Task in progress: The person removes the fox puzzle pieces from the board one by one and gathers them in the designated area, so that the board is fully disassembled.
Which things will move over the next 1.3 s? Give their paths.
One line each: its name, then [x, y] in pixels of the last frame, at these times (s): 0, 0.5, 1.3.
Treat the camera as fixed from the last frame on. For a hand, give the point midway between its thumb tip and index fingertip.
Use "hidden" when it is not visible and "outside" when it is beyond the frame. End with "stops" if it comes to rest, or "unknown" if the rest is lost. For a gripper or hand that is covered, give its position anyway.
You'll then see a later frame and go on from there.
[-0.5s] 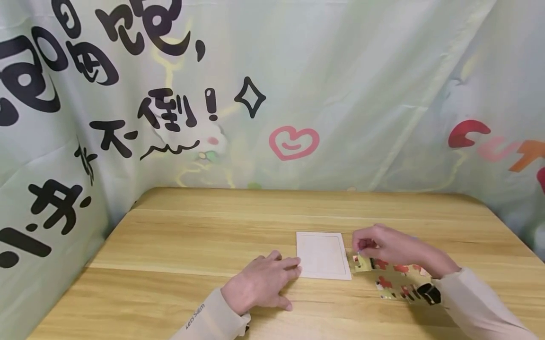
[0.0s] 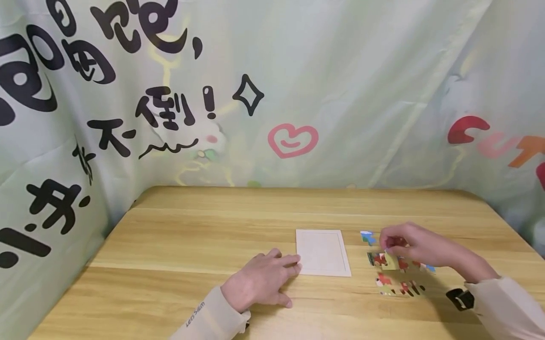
yellow corner puzzle piece: [389, 261] [400, 266] [431, 279]
right hand: [392, 253] [405, 258] [430, 269]

